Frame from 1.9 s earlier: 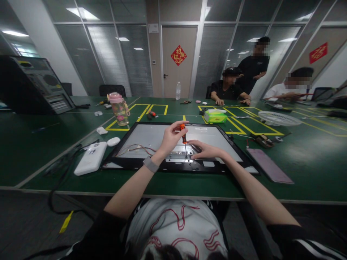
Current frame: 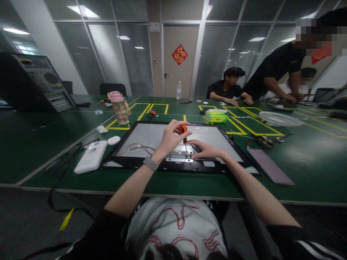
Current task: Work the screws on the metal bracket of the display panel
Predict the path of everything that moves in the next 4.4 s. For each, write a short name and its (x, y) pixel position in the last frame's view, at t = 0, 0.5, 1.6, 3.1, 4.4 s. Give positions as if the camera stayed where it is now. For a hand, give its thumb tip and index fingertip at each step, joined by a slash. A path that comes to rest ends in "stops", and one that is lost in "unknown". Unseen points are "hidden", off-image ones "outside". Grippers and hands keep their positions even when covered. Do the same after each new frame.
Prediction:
orange and black screwdriver: (185, 139) (185, 137) (174, 133) (155, 124) (157, 124)
left hand: (190, 133)/(190, 125) (190, 132)/(186, 120) (180, 127)/(178, 121) (157, 114)/(150, 109) (159, 116)/(155, 111)
right hand: (192, 159)/(185, 144) (192, 159)/(186, 144) (192, 159)/(186, 144) (169, 155)/(167, 157) (170, 156)/(169, 158)

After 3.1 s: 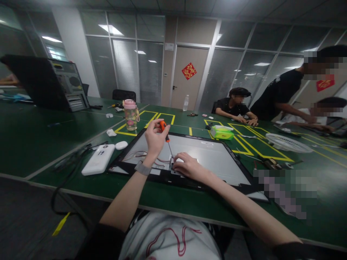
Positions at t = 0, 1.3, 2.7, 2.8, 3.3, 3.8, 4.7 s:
orange and black screwdriver: (166, 134) (168, 135) (174, 141) (176, 142) (180, 146) (182, 149) (179, 149)
left hand: (169, 126)/(163, 120) (171, 128)/(167, 123) (179, 135)/(177, 129) (181, 137)/(179, 130) (186, 142)/(185, 136) (188, 142)/(189, 139) (184, 137)/(184, 137)
right hand: (175, 168)/(173, 169) (176, 169)/(174, 171) (177, 169)/(177, 168) (177, 169)/(179, 166) (177, 169)/(182, 165) (196, 172)/(193, 159) (197, 171)/(193, 160)

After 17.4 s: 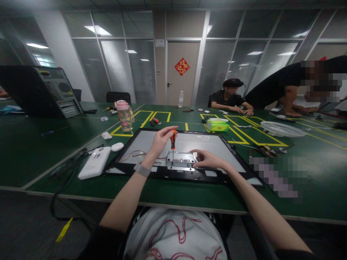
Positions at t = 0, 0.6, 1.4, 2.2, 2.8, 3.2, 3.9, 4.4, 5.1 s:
left hand: (174, 132)/(177, 128) (176, 133)/(177, 131) (171, 130)/(177, 128) (178, 135)/(178, 132) (177, 135)/(180, 130) (174, 134)/(181, 131) (175, 141)/(176, 129) (176, 140)/(179, 130) (177, 137)/(178, 131)

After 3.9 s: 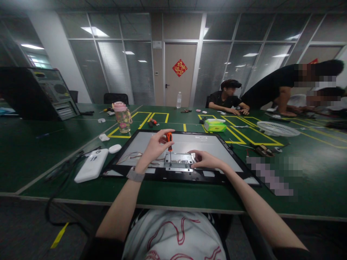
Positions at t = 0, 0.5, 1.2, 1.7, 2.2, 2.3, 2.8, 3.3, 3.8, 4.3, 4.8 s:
left hand: (173, 143)/(174, 131) (174, 141)/(177, 131) (175, 138)/(175, 133) (175, 140)/(177, 132) (176, 141)/(177, 131) (175, 141)/(176, 130) (169, 134)/(174, 131) (174, 138)/(173, 135) (172, 137)/(174, 133) (174, 140)/(178, 129) (173, 137)/(176, 130)

